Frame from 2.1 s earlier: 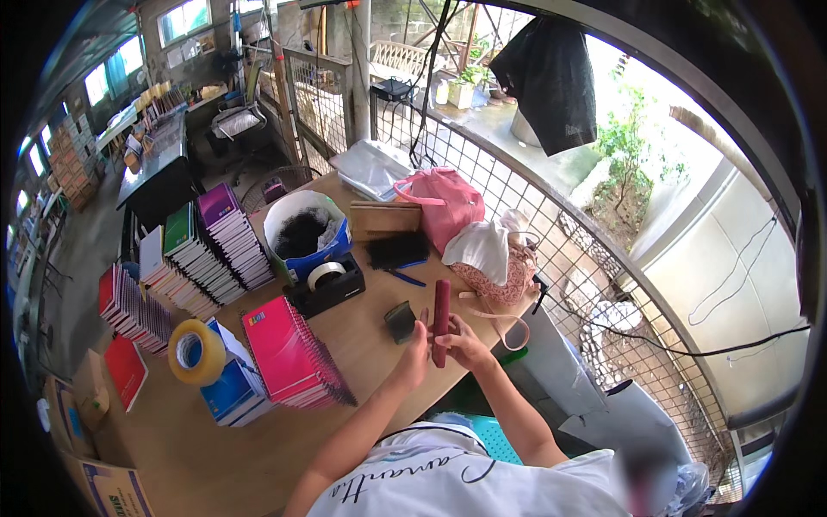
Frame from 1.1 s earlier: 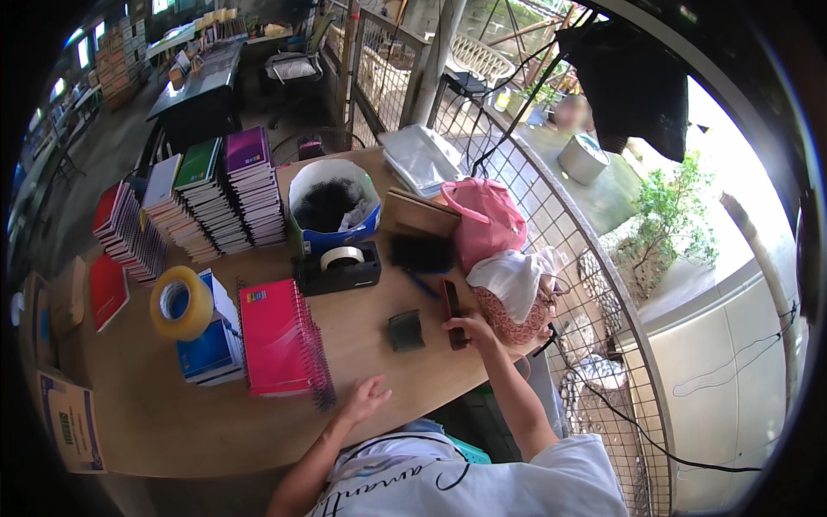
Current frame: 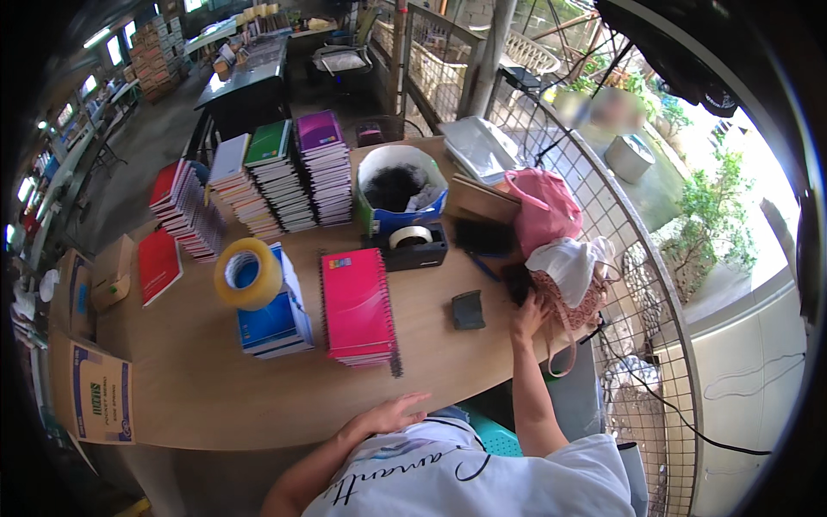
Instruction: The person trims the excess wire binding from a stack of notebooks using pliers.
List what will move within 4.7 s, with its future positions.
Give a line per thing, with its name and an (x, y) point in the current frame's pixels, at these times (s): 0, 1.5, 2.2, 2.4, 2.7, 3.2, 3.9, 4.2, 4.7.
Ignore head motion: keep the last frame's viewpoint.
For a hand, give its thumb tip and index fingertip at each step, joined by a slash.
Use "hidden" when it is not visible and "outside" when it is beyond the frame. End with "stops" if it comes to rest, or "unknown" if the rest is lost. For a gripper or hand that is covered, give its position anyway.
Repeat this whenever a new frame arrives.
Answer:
teal plastic stool: (495, 437) (488, 460) (486, 438) (480, 419) hidden hidden hidden hidden hidden
white patterned cloth: (570, 265) (570, 265) (570, 265) (570, 265) (567, 266) (562, 260) (529, 432) (427, 438) (399, 447)
left hand: (426, 417)/(430, 397) (348, 414)/(338, 378) (357, 416)/(347, 382) (347, 408)/(340, 375) (330, 395)/(317, 370) (431, 444)/(422, 461) (504, 446)/(495, 394) (424, 495)/(416, 463) (346, 465)/(337, 461)
right hand: (516, 305)/(532, 288) (443, 464)/(448, 451) (438, 429)/(437, 424) (505, 428)/(500, 433) (574, 284)/(578, 260) (553, 267)/(550, 247) (561, 376)/(546, 359) (453, 377)/(436, 371) (460, 395)/(457, 392)

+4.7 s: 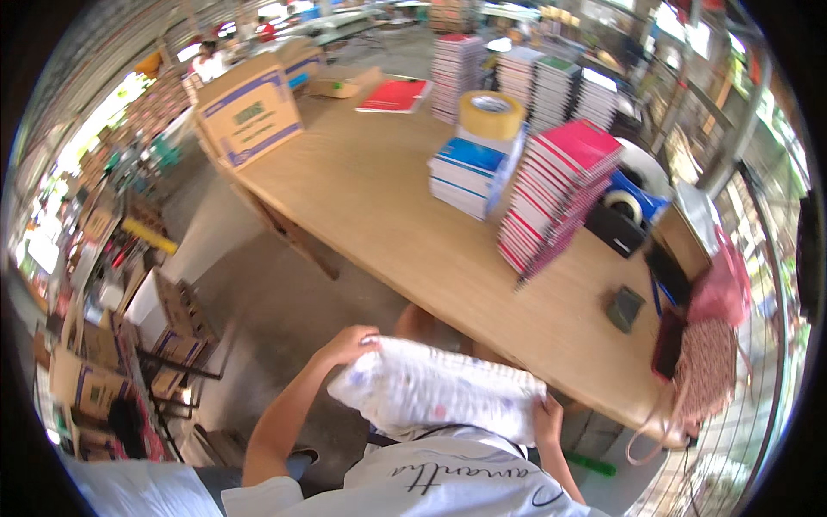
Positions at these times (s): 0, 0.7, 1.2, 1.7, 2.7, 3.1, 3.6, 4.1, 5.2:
white patterned cloth: (437, 388) (468, 376) hidden hidden (485, 377) stops
blue-handled pliers: (656, 293) (656, 293) (656, 293) (656, 293) (656, 293) (656, 293) (645, 284) (678, 276) hidden
left hand: (380, 348)/(377, 339) (435, 367)/(444, 337) (436, 331)/(474, 280) (429, 332)/(465, 286) (487, 264)/(484, 243) (491, 249)/(489, 231) (466, 260)/(466, 238) (453, 279)/(453, 257) (453, 368)/(433, 330)
right hand: (535, 399)/(534, 396) (528, 427)/(530, 418) (515, 390)/(518, 388) (532, 405)/(537, 405) (573, 229)/(560, 233) (585, 235)/(575, 239) (643, 298)/(648, 296) (688, 292)/(677, 273) (558, 238)/(543, 227)

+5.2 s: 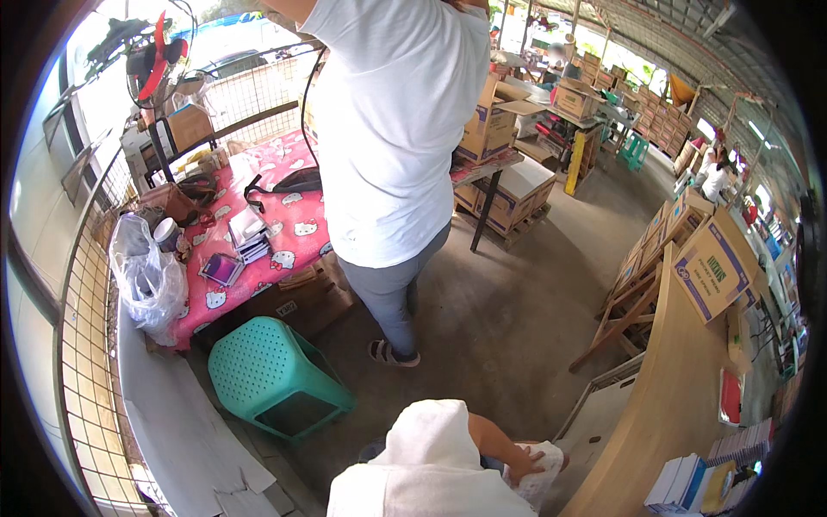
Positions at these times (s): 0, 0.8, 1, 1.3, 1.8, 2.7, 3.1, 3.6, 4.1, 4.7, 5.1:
left hand: (509, 489)/(546, 471) (499, 487)/(532, 472) (502, 488)/(536, 471) (551, 490)/(564, 492) outside outside outside (557, 515)/(584, 511) outside outside outside

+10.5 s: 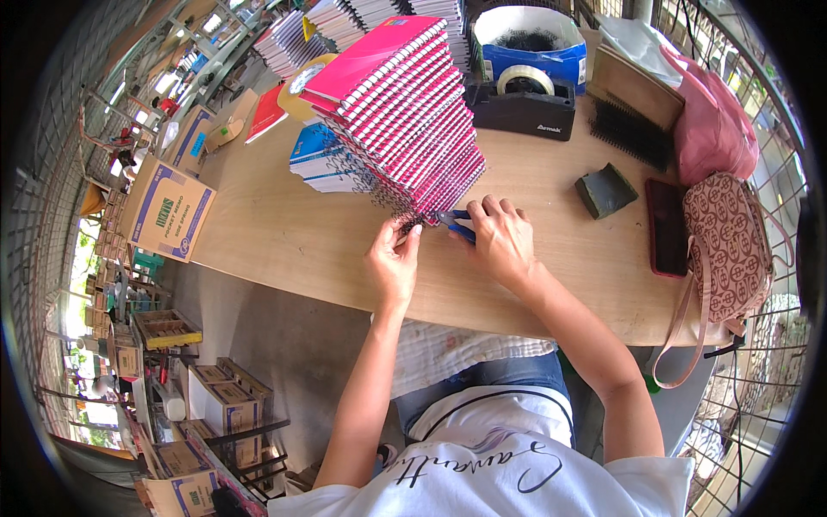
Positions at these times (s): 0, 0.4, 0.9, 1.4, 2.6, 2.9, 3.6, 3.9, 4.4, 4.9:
blue-handled pliers: (457, 224) (450, 225) (450, 222) (456, 223) (446, 222) (460, 217) (448, 216) (443, 208) (454, 214) (442, 211)
bunch of black wire clippings: hidden hidden hidden hidden (399, 224) (400, 242) (395, 223) stops
left hand: (416, 229)/(409, 217) (415, 227)/(408, 216) (416, 228)/(406, 214) (411, 226)/(404, 213) (407, 223)/(403, 215) (381, 228)/(392, 228) (411, 208)/(401, 203) (405, 210)/(396, 202) (404, 213)/(396, 206) (406, 208)/(398, 198)
right hand: (458, 229)/(475, 215) (451, 234)/(468, 223) (453, 235)/(469, 211) (455, 235)/(471, 221) (452, 229)/(467, 220) (461, 228)/(479, 214) (450, 222)/(464, 207) (452, 221)/(468, 199) (455, 228)/(470, 211) (449, 224)/(463, 210)

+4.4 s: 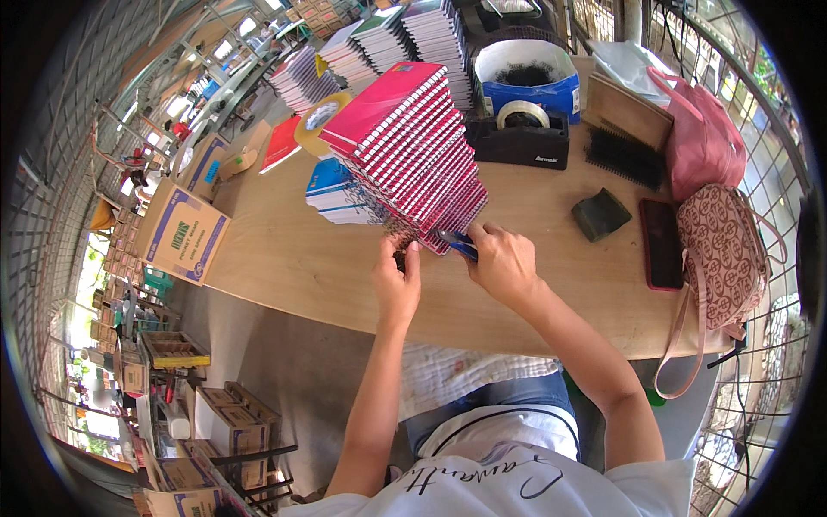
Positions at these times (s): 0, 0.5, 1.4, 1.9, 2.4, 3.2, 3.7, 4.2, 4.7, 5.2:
blue-handled pliers: (460, 243) (449, 241) (455, 231) (445, 230) (446, 227) (440, 226) (441, 228) (438, 224) (438, 219) (447, 221)
bunch of black wire clippings: (401, 258) (404, 254) (400, 251) (399, 247) (392, 248) (389, 248) (389, 244) (390, 244) (387, 240) (386, 237)
left hand: (414, 243)/(406, 236) (415, 238)/(408, 229) (413, 238)/(406, 230) (412, 234)/(405, 225) (408, 232)/(400, 226) (404, 232)/(396, 224) (403, 232)/(394, 223) (403, 229)/(396, 219) (402, 226)/(393, 221) (397, 221)/(394, 224)
right hand: (461, 255)/(474, 240) (456, 252)/(469, 239) (466, 246)/(476, 225) (458, 242)/(467, 225) (455, 241)/(469, 220) (444, 241)/(463, 218) (456, 242)/(464, 223) (443, 237)/(463, 214) (443, 229)/(464, 207) (451, 230)/(468, 217)

